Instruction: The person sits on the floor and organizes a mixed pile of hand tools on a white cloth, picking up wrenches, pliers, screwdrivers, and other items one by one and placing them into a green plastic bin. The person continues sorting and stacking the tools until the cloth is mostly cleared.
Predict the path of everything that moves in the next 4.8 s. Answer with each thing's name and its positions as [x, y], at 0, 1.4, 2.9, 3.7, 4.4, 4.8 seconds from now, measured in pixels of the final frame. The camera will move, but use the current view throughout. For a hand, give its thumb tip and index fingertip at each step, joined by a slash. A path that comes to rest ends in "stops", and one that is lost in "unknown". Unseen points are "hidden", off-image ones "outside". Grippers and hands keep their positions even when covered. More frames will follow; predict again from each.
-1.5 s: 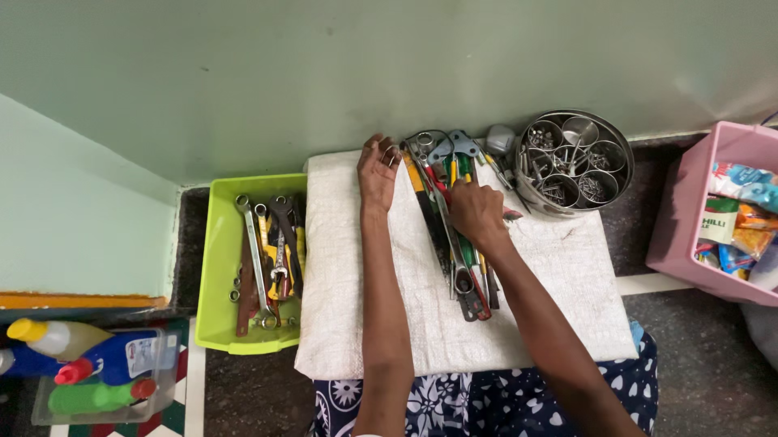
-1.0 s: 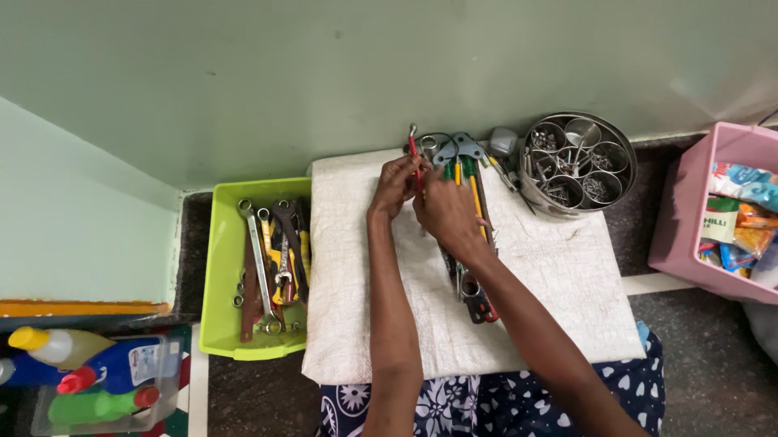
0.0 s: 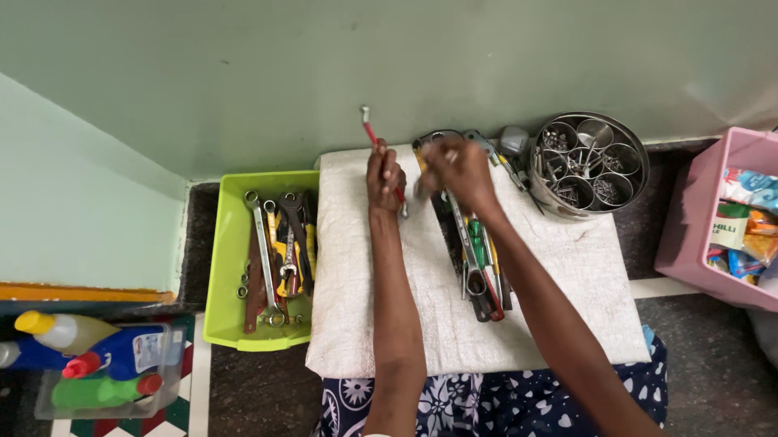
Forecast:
red-handled ring wrench: [384, 163] [278, 231] stops
small pink patterned rag: [428, 181] hidden [440, 162] [478, 197] [488, 190] [491, 190]
grey metal bracket plate: [456, 152] [456, 152] [434, 160] [291, 197] hidden hidden
grey metal bracket plate: [481, 144] [481, 144] [481, 144] [481, 144] [479, 140] [452, 132]
left hand: [374, 148]/[382, 151] [385, 183]/[402, 178] [445, 169]/[444, 152] [297, 189]/[290, 193] [468, 158]/[459, 138] [445, 154]/[443, 146]
right hand: [426, 148]/[426, 151] [275, 264]/[291, 275] [441, 162]/[439, 151] [493, 172]/[486, 180] [504, 169]/[496, 176] [504, 168]/[495, 177]

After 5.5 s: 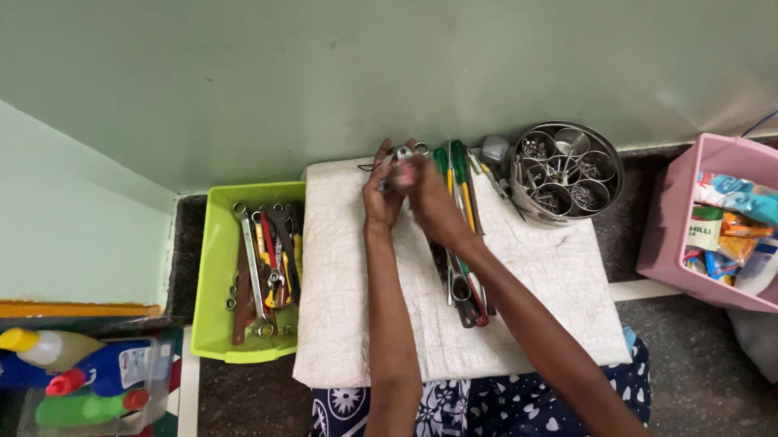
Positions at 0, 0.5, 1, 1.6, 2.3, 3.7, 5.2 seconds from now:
small pink patterned rag: [405, 176] [373, 187] [474, 191] [475, 191] [477, 191] [467, 151] hidden
grey metal bracket plate: [399, 159] [391, 159] [381, 158] [255, 196] hidden hidden hidden
curved black cord: [366, 168] [360, 165] [351, 166] [347, 160] stops
left hand: [384, 170]/[390, 139] [349, 160]/[387, 135] [379, 162]/[370, 134] [271, 190]/[260, 189] [419, 169]/[409, 170] [387, 166]/[387, 149] [403, 167]/[406, 157]
right hand: [407, 186]/[412, 162] [379, 193]/[378, 184] [477, 178]/[481, 176] [475, 180]/[481, 181] [480, 179]/[484, 185] [455, 151]/[455, 160] [434, 213]/[450, 205]

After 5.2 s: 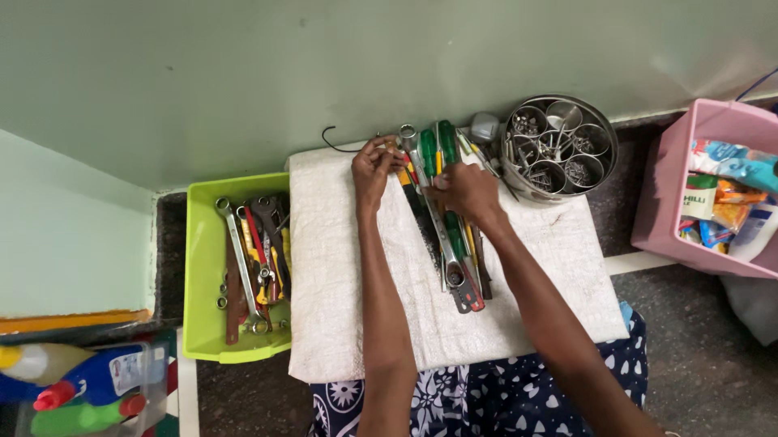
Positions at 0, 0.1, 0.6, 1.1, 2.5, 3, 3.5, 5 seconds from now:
small pink patterned rag: hidden hidden hidden [345, 256] [326, 301] hidden hidden [402, 168]
large silver ring spanner: [432, 204] [431, 202] [408, 213] [359, 211] [279, 264] [259, 256] [261, 247] [261, 247]
small red and yellow open-end wrench: [412, 174] [412, 174] [412, 174] [412, 174] [412, 174] [412, 174] [412, 174] [394, 153]
left hand: [392, 148]/[395, 138] [392, 148]/[395, 138] [375, 142]/[374, 120] [354, 155]/[328, 128] [317, 186]/[332, 154] [399, 296]/[389, 279] [351, 150]/[359, 134] [390, 143]/[398, 141]
right hand: [427, 195]/[443, 185] [419, 200]/[439, 192] [396, 207]/[410, 192] [348, 265]/[338, 233] [273, 286]/[279, 290] [388, 144]/[368, 120] [342, 169]/[352, 152] [401, 170]/[407, 158]

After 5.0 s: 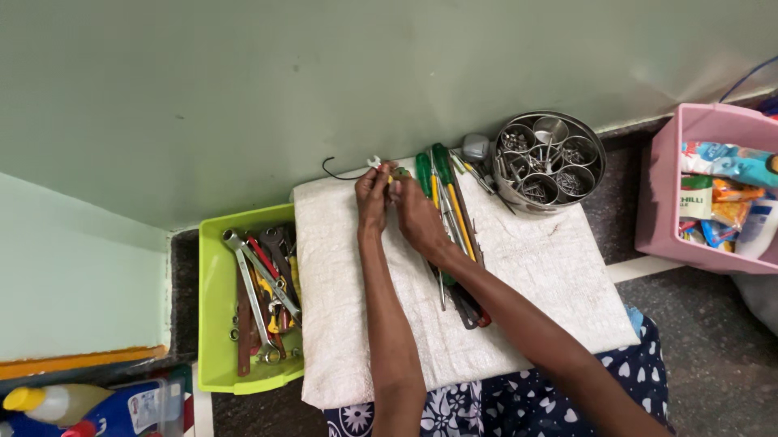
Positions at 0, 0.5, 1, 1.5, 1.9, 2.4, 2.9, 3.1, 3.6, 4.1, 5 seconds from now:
small pink patterned rag: [396, 189] [404, 177] [471, 179] [469, 179] [471, 180] [472, 177] [475, 178] [476, 177] [473, 178] [445, 193] [474, 176]
small red and yellow open-end wrench: [388, 176] [400, 205] [345, 190] [274, 234] hidden hidden hidden hidden hidden hidden hidden
green-handled screwdriver: [423, 170] [423, 170] [423, 170] [423, 170] [423, 170] [423, 170] [432, 182] [432, 185] [370, 174] [416, 199] [400, 208]
left hand: [385, 167]/[393, 164] [410, 187]/[417, 190] [338, 170]/[355, 168] [282, 229]/[277, 232] [433, 177]/[422, 166] [420, 179]/[433, 153] [418, 177]/[447, 158] [425, 177]/[453, 163] [383, 178]/[380, 163] [402, 182]/[420, 175] [404, 184]/[409, 179]
right hand: [395, 192]/[400, 180] [397, 159]/[407, 156] [464, 173]/[466, 180] [463, 170]/[466, 179] [463, 171]/[466, 178] [463, 169]/[465, 173] [467, 170]/[468, 175] [468, 170]/[468, 174] [466, 170]/[465, 174] [449, 188]/[446, 181] [472, 168]/[471, 171]

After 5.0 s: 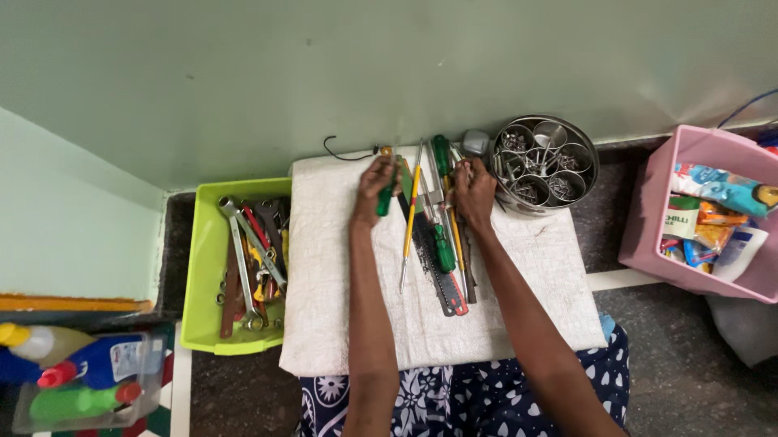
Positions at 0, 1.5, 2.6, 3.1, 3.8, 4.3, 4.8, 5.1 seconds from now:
small pink patterned rag: [463, 171] [462, 173] hidden hidden [306, 276] [383, 251] [467, 223] [419, 203]
green-handled screwdriver: [387, 194] [259, 238] stops
yellow double-ended screwdriver rod: [412, 209] [393, 217] [372, 217] [375, 217] [261, 262] [255, 258] stops
green-handled screwdriver: [442, 242] [442, 242] [442, 242] [442, 242] [442, 242] [442, 242] [432, 244] [395, 207]
left hand: [393, 170]/[398, 167] [393, 166]/[394, 160] [371, 166]/[385, 152] [373, 164]/[382, 145] [394, 338]/[391, 327] [354, 158]/[371, 144] [359, 157]/[370, 144] [395, 161]/[411, 144]
right hand: [462, 163]/[461, 166] [460, 163]/[459, 165] [375, 172]/[366, 148] [362, 229]/[378, 229] [404, 167]/[400, 154] [383, 177]/[395, 172] [413, 190]/[423, 189] [415, 145]/[424, 143]

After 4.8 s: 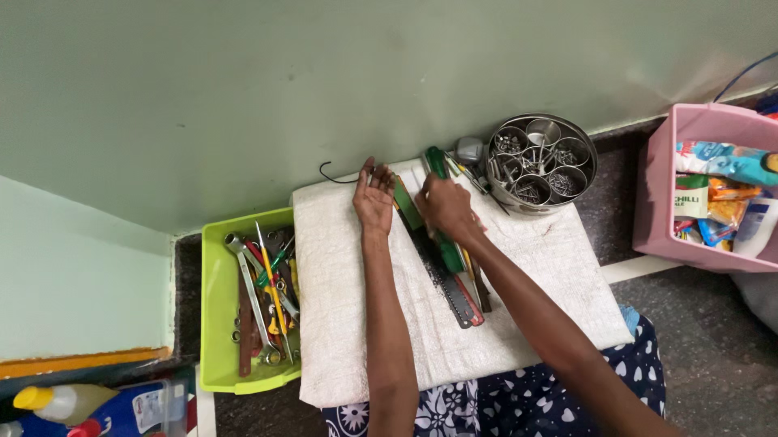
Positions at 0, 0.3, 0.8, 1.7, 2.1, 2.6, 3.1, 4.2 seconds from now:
small pink patterned rag: [477, 223] [426, 209] hidden hidden [349, 299] hidden hidden hidden
green-handled screwdriver: [446, 246] [406, 215] [409, 224] [395, 215] [287, 280] [278, 282] hidden hidden
flat steel T-shaped tool: [437, 198] [437, 198] [437, 198] [437, 198] [437, 198] [437, 198] [446, 213] [378, 214]
left hand: [361, 172]/[371, 158] [398, 171]/[411, 152] [394, 169]/[419, 161] [402, 182]/[405, 143] [369, 162]/[400, 142] [373, 161]/[400, 144] [366, 166]/[378, 152] [363, 170]/[389, 160]
right hand: [419, 197]/[429, 195] [416, 153]/[424, 150] [403, 177]/[400, 144] [397, 212]/[413, 212] [294, 282]/[304, 279] [269, 290]/[280, 286] [436, 187]/[445, 189] [377, 182]/[379, 176]

